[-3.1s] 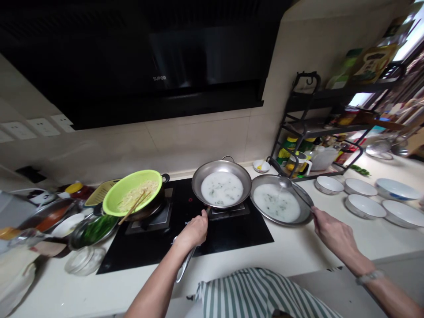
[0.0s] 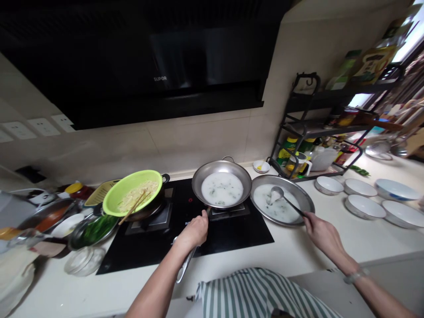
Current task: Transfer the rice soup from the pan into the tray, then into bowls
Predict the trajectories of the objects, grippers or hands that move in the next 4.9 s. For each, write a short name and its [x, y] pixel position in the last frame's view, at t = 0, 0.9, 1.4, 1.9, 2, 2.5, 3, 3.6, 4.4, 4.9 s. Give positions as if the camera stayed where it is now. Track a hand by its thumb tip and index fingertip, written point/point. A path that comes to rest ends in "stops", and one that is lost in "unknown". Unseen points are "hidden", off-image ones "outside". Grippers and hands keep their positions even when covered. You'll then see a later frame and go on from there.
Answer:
metal ladle: [289, 202] [249, 186] [241, 191] [243, 192] [244, 192] [277, 192] [296, 199] [269, 188] hidden hidden
right hand: [306, 219]/[302, 215] [265, 195]/[261, 195] [256, 195]/[253, 199] unknown

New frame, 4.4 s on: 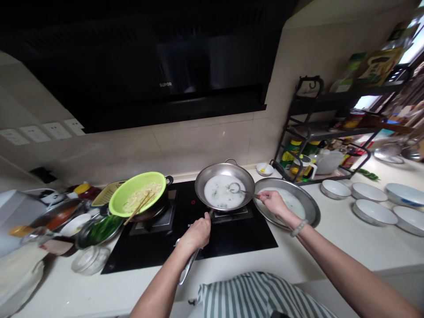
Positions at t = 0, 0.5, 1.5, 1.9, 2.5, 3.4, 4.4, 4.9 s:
metal ladle: hidden hidden [294, 206] [301, 205] [247, 196] [246, 199] [250, 198] [274, 195]

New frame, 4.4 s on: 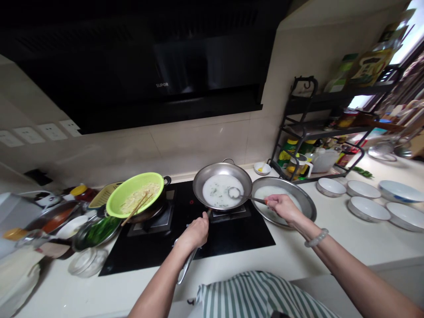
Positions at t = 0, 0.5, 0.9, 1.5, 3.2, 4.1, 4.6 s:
metal ladle: [247, 197] [271, 193] [297, 199] [277, 192] hidden [289, 202] [298, 205]
right hand: [266, 202]/[265, 204] [293, 202]/[290, 201] [315, 217]/[311, 213] [300, 206]/[296, 205] unknown

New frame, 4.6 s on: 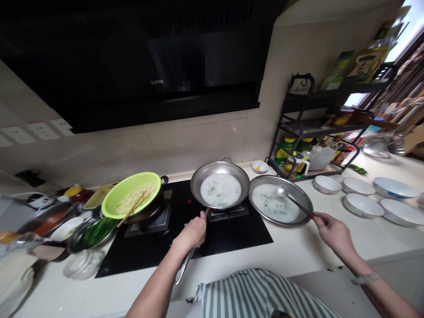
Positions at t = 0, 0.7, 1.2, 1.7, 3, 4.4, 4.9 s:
metal ladle: [295, 202] [239, 191] [240, 194] [243, 194] [301, 205] [211, 193] [220, 190]
left hand: [201, 230]/[204, 214] [200, 230]/[204, 213] [200, 232]/[204, 213] [201, 231]/[204, 213] [206, 226]/[205, 206] [210, 201]/[213, 203] [217, 197]/[216, 200]
right hand: [314, 216]/[310, 214] [253, 196]/[249, 199] [256, 198]/[256, 201] [262, 198]/[262, 202] [322, 227]/[316, 223] unknown

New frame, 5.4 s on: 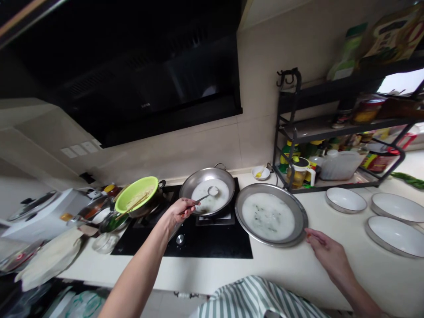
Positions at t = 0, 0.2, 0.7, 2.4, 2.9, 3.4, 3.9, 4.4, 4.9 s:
metal ladle: [205, 196] [209, 195] [243, 209] [200, 199] [201, 198] [205, 196] [237, 203] [249, 209] [252, 210]
left hand: [197, 204]/[199, 205] [200, 203]/[201, 204] [232, 218]/[233, 220] [199, 210]/[195, 213] [199, 205]/[197, 207] [199, 205]/[200, 205] [226, 214]/[228, 215] [233, 234]/[238, 230] [233, 238]/[238, 228]
right hand: [307, 233]/[304, 230] [293, 231]/[288, 228] [279, 246]/[273, 251] [274, 247]/[267, 249] stops

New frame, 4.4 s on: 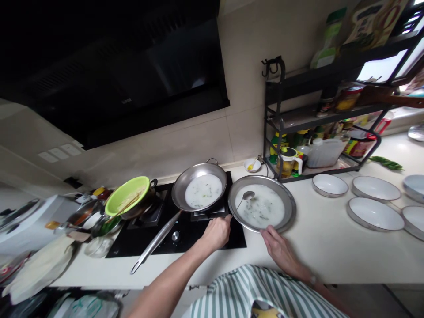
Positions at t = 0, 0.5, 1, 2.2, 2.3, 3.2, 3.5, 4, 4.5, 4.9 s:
metal ladle: [241, 201] [244, 202] [208, 190] [197, 198] [197, 197] [239, 209] [243, 201] [228, 194] [211, 194] [198, 195]
left hand: [227, 226]/[231, 222] [227, 230]/[232, 220] [205, 202]/[205, 206] [191, 207]/[191, 208] [192, 206]/[192, 207] [230, 227]/[233, 232] [227, 230]/[232, 221] [220, 210]/[222, 211] unknown

